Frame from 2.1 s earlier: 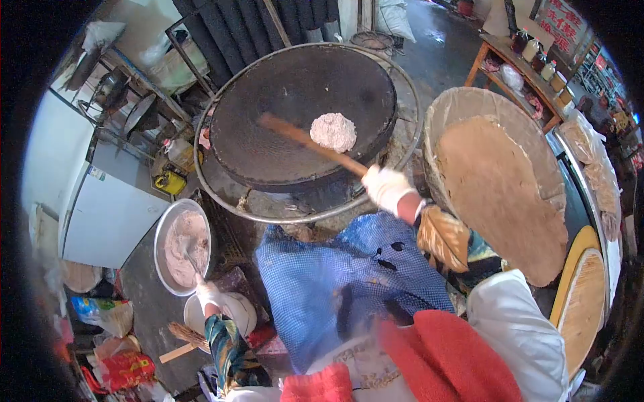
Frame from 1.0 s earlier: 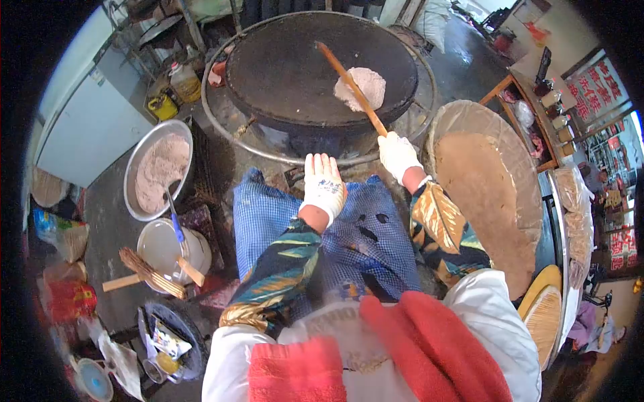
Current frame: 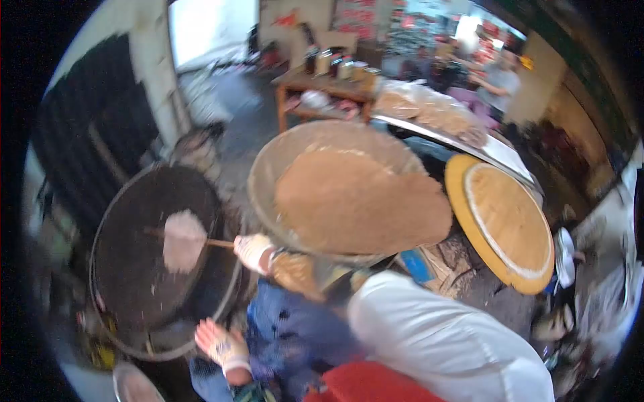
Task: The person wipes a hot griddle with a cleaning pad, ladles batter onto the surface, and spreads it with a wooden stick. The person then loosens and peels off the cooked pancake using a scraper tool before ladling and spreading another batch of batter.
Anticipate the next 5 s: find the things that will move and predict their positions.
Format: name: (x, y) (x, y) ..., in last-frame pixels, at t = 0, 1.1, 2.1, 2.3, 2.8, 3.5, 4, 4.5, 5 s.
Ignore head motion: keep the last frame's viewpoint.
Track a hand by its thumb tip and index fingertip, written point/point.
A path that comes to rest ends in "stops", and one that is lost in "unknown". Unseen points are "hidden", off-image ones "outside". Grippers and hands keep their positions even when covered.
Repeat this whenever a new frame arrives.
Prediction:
wooden spreading stick: (194, 238) (198, 241) (183, 241) (185, 244) (198, 267) (185, 235) (184, 241) (183, 240) (175, 278)
round rotating griddle with metal ring: (156, 246) (155, 252) (151, 257) (152, 257) (155, 258) (158, 247) (151, 253) (143, 264) (146, 261)
left hand: (233, 330)/(206, 320) (204, 346)/(186, 340) (207, 346)/(185, 339) (205, 349)/(182, 341) (193, 356)/(174, 347) (197, 355)/(175, 345) (184, 358)/(172, 354) (221, 336)/(203, 325) (205, 346)/(193, 341)
right hand: (240, 250)/(242, 248) (229, 253)/(233, 254) (228, 251)/(236, 246) (230, 255)/(238, 249) (232, 264)/(237, 262) (232, 247)/(235, 243) (234, 248)/(238, 249) (234, 243)/(240, 235) (229, 273)/(235, 267)

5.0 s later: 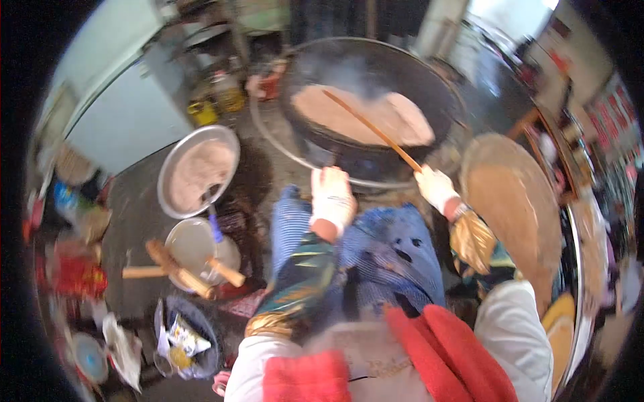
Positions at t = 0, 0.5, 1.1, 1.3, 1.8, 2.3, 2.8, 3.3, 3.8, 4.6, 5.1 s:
wooden spreading stick: (374, 132) (416, 122) (396, 118) (416, 123) (411, 119) (412, 120) (424, 125) (419, 114) (419, 129) (403, 129) (423, 122)
round rotating griddle with metal ring: (367, 97) (392, 101) (395, 105) (382, 102) (374, 104) (371, 100) (381, 92) (384, 91) (378, 95) (375, 96) (382, 100)
left hand: (347, 193)/(344, 179) (323, 192)/(318, 167) (356, 198)/(351, 174) (347, 195)/(344, 171) (329, 187)/(324, 165) (349, 192)/(342, 172) (350, 202)/(346, 172) (330, 193)/(323, 171) (313, 183)/(305, 161) (341, 195)/(336, 171) (326, 189)/(321, 166)
right hand: (418, 176)/(423, 178) (432, 167)/(431, 164) (423, 166)/(425, 168) (436, 159)/(439, 160) (439, 158)/(444, 161) (439, 161)/(445, 165) (445, 163)/(448, 166) (439, 158)/(443, 159) (441, 165)/(445, 169) (434, 169)/(440, 171) (441, 165)/(444, 166)

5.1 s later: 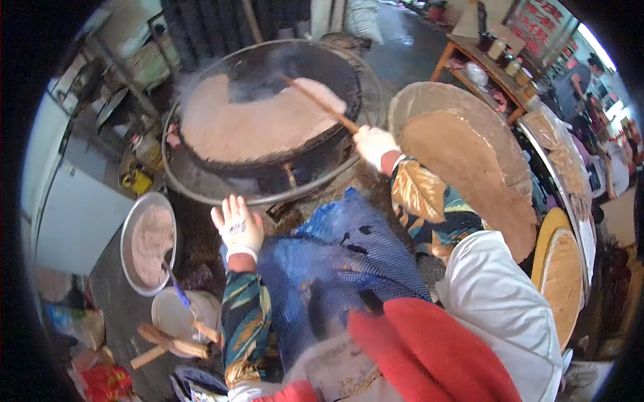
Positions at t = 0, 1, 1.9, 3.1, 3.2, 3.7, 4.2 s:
wooden spreading stick: (324, 107) (301, 125) (306, 124) (300, 125) (332, 111) (298, 129) (324, 117)
round rotating griddle with metal ring: (270, 106) (264, 103) (253, 110) (255, 115) stops
left hand: (253, 217)/(239, 199) (285, 219)/(267, 195) (252, 214)/(236, 198) (274, 215)/(256, 195) (269, 215)/(252, 196) (250, 215)/(235, 197) (290, 214)/(272, 192)
right hand: (360, 141)/(364, 140) (354, 151)/(363, 151) (354, 149)/(364, 148) (354, 151)/(364, 151) (364, 137)/(373, 137) (353, 154)/(362, 152) (356, 141)/(365, 142)

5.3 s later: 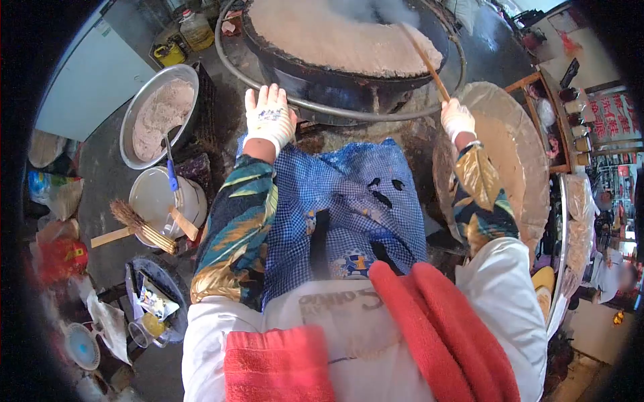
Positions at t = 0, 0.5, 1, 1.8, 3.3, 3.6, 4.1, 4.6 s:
wooden spreading stick: (426, 62) (425, 66) (378, 58) (410, 56) (400, 67) (374, 59) (398, 57) (408, 51)
left hand: (286, 111)/(280, 91) (268, 102)/(258, 80) (338, 134)/(333, 104) (290, 121)/(283, 92) (308, 115)/(297, 91) (327, 129)/(318, 101) (307, 122)/(299, 97) (284, 113)/(274, 88)
right hand: (443, 101)/(450, 108) (437, 104)/(445, 108) (423, 109)/(431, 112) (434, 98)/(440, 103) (424, 104)/(432, 108) (416, 111)/(425, 115) (424, 102)/(432, 108) (430, 99)/(436, 104)

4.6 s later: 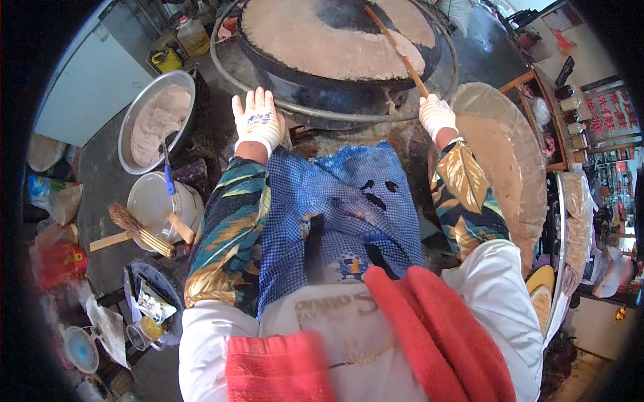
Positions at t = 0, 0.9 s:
left hand: (277, 117)/(266, 93) (288, 122)/(280, 98)

